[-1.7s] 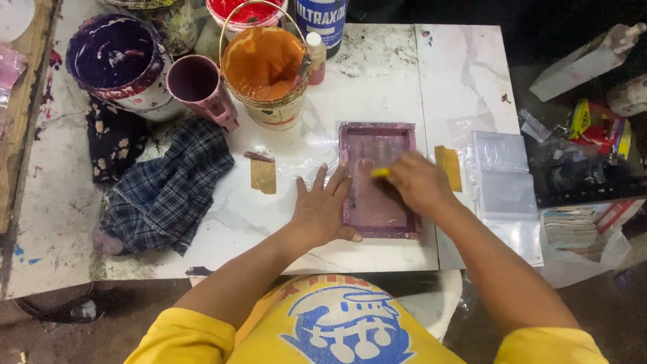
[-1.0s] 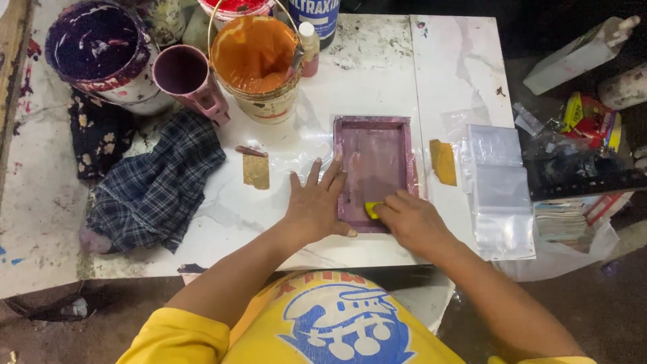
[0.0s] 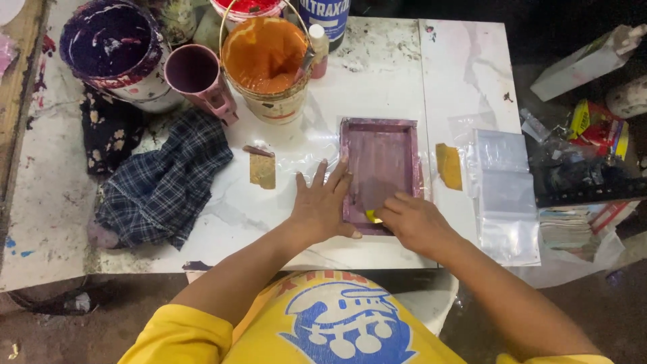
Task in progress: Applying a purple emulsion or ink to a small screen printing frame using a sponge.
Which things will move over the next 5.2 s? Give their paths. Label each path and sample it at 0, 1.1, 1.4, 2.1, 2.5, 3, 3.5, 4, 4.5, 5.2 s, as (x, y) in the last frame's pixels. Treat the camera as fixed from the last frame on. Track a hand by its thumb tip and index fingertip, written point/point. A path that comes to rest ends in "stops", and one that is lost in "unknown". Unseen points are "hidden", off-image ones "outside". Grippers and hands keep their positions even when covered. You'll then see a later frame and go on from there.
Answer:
small yellow sponge: (373, 216) (383, 175) (372, 136) (381, 163) (378, 154) (381, 204) (367, 134) (371, 215) (380, 136) (383, 171)
right hand: (379, 216)/(387, 222) (391, 180)/(393, 181) (379, 139)/(380, 138) (387, 169)/(392, 169) (381, 160)/(383, 160) (388, 204)/(389, 205) (371, 137)/(373, 138) (376, 221)/(380, 220) (384, 141)/(386, 141) (389, 177)/(390, 175)

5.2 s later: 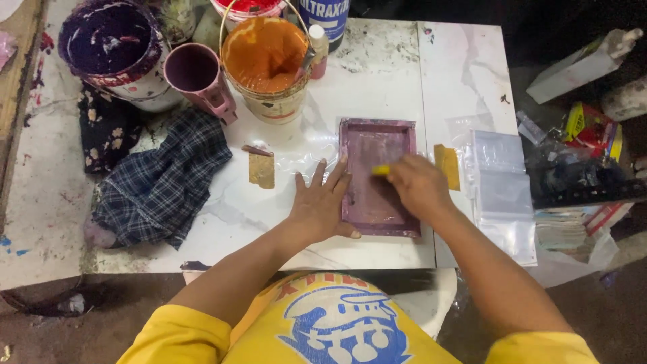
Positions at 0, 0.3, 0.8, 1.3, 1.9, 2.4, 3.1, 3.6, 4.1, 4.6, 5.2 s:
small yellow sponge: (382, 170) (373, 132) (374, 216) (361, 133) (376, 219) (375, 145) (371, 131) (374, 207) (363, 151) (373, 207) (376, 174)
right hand: (388, 175)/(389, 173) (378, 136)/(380, 136) (381, 222)/(383, 223) (367, 137)/(368, 138) (382, 212)/(389, 215) (380, 154)/(382, 154) (378, 134)/(380, 136) (379, 213)/(381, 214) (368, 156)/(370, 155) (378, 207)/(380, 205) (382, 181)/(381, 182)

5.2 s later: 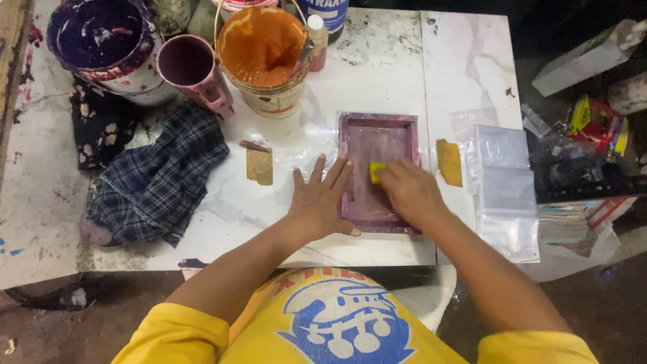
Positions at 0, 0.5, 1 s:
small yellow sponge: (377, 172) (378, 139) (369, 198)
right hand: (383, 179)/(382, 180) (387, 144)/(387, 146) (376, 206)/(375, 205)

